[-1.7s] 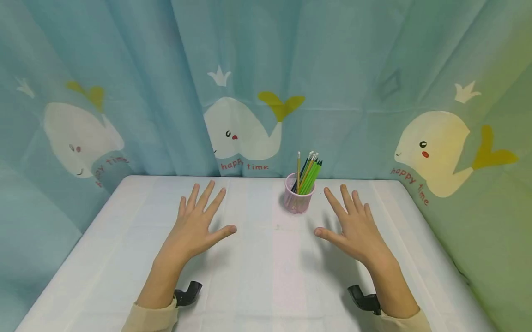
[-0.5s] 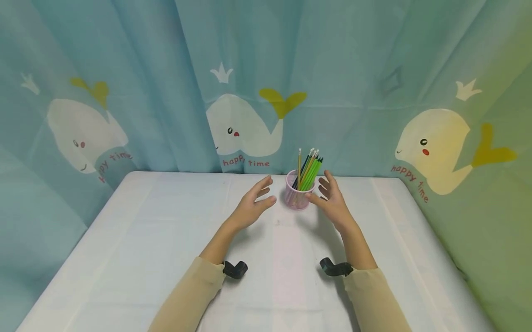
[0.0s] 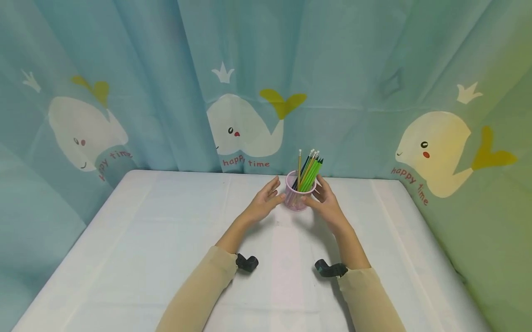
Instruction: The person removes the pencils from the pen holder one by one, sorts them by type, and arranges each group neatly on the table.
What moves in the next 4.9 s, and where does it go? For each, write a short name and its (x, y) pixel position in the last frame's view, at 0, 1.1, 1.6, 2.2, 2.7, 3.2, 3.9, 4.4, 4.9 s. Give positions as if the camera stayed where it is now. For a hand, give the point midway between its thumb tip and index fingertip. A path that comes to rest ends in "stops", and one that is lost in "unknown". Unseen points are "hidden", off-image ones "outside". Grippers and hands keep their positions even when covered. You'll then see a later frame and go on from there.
pink mesh pen holder: (299, 192) (288, 204) (283, 210) (275, 219) (267, 229) stops
green pencil: hidden hidden hidden hidden hidden (274, 207) (278, 205) (288, 199) (301, 193)
left hand: (281, 187) (275, 202) (268, 209) (259, 218) (260, 224) (265, 224) stops
right hand: (311, 186) (297, 198) (290, 204) (281, 212) (275, 216) (273, 205) (278, 201) (289, 193) (304, 187)

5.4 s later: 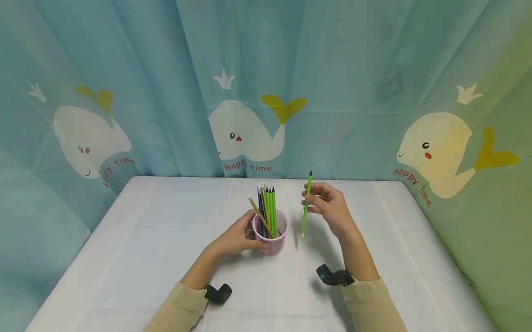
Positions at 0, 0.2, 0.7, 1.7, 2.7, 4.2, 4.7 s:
green pencil: (307, 204) (305, 212) (303, 222) (301, 231) stops
right hand: (305, 194) (303, 199) (301, 208) (297, 218) (286, 201) (277, 211) (283, 205)

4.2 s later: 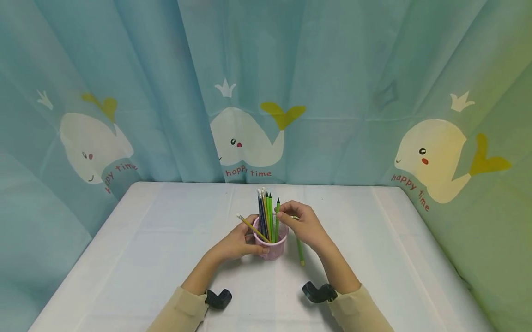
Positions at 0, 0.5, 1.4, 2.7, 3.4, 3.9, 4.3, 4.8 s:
green pencil: (277, 220) (281, 217) (296, 208) (314, 209) (309, 220) (308, 227) (307, 232) (301, 241)
right hand: (277, 215) (283, 209) (299, 198) (313, 196) (309, 205) (305, 212) (304, 217) (304, 219)

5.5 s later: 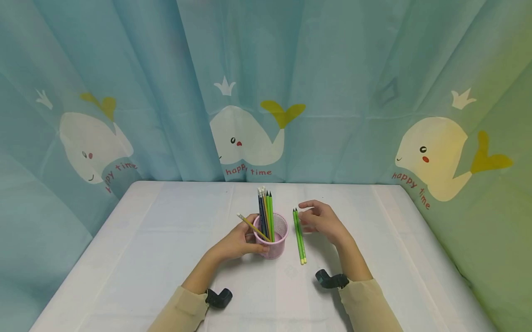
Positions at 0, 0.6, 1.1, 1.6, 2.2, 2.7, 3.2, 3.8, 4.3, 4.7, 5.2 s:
green pencil: (272, 217) (272, 217) (272, 217) (274, 216) (277, 218) (280, 217) (285, 213) (292, 208) (298, 204) (306, 200) (308, 201)
right hand: (299, 212) (282, 208) (272, 210) (273, 212) (277, 215) (280, 211) (285, 207) (293, 204) (301, 199) (307, 196) (307, 195)

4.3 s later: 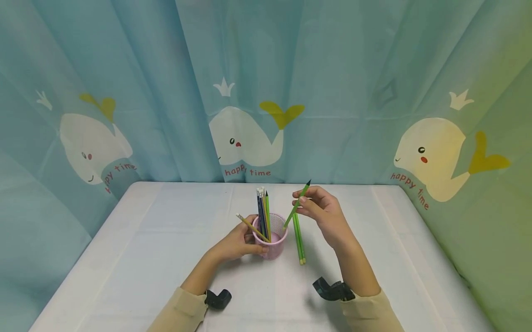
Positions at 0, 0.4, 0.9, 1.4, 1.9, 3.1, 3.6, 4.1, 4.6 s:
green pencil: (297, 205) (305, 201) (307, 202) (307, 208) (308, 214) (309, 224) (310, 228) (304, 235) (304, 235)
right hand: (299, 200) (306, 197) (306, 196) (306, 198) (305, 202) (306, 210) (306, 214) (305, 216) (302, 212)

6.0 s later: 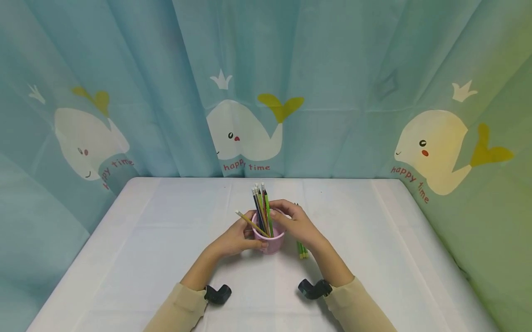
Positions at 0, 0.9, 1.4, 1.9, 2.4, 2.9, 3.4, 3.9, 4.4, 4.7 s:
green pencil: (269, 213) (276, 213) (284, 207) (289, 203) (296, 199) (304, 195) (310, 196) (311, 206) (311, 216) (313, 222)
right hand: (268, 210) (276, 210) (283, 204) (291, 199) (299, 192) (309, 187) (313, 186) (311, 194) (310, 202) (309, 208)

